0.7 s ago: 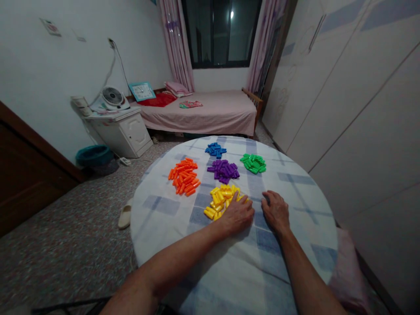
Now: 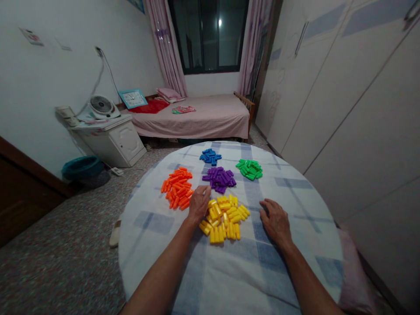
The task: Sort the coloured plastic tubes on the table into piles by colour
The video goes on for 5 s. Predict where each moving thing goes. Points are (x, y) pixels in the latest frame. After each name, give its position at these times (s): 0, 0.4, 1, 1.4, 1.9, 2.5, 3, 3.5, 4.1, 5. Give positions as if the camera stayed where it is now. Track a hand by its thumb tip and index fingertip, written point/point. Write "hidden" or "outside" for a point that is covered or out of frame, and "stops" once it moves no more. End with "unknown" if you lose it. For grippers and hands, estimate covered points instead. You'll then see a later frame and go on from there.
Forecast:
left hand: (210, 188)/(213, 190) (207, 188)/(212, 192) (206, 190)/(212, 193) (208, 191)/(212, 194) (208, 191)/(212, 194) (208, 193)/(212, 194) (208, 194)/(213, 194) (209, 195)/(210, 191) (187, 216)/(186, 195) (205, 196)/(209, 193)
right hand: (263, 210)/(260, 203) (266, 188)/(262, 186) (258, 190)/(254, 189) stops

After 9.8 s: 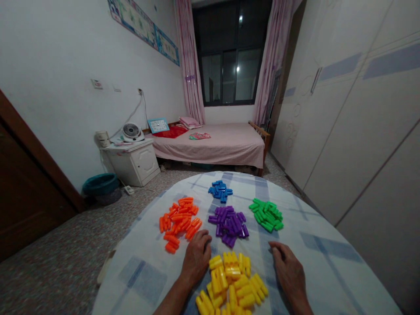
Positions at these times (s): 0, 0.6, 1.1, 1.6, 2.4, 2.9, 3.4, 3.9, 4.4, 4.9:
pile of yellow plastic tubes: (232, 286) (232, 286) (232, 286) (231, 286) (230, 241) (235, 230) (235, 230) (235, 230) (237, 235) (236, 239)
pile of orange plastic tubes: (180, 222) (180, 222) (180, 222) (180, 222) (180, 222) (180, 222) (180, 222) (181, 222) (203, 224) (208, 220)
pile of green plastic tubes: (266, 214) (266, 214) (266, 214) (266, 214) (266, 214) (266, 214) (266, 214) (269, 215) (248, 219) (247, 222)
left hand: (207, 244)/(213, 240) (208, 243)/(212, 239) (215, 250)/(216, 242) outside/(222, 261) (235, 250)/(232, 224) (208, 215)/(204, 204) (168, 219)/(172, 212) (168, 208)/(173, 203) (202, 204)/(206, 200) (206, 180)/(207, 180)
right hand: (274, 248)/(270, 244) (276, 249)/(270, 244) (270, 249)/(269, 239) outside/(247, 262) (236, 235)/(237, 229) (255, 233)/(256, 227) (282, 231)/(285, 224) (279, 208)/(277, 204) (251, 204)/(247, 202) (261, 196)/(259, 193)

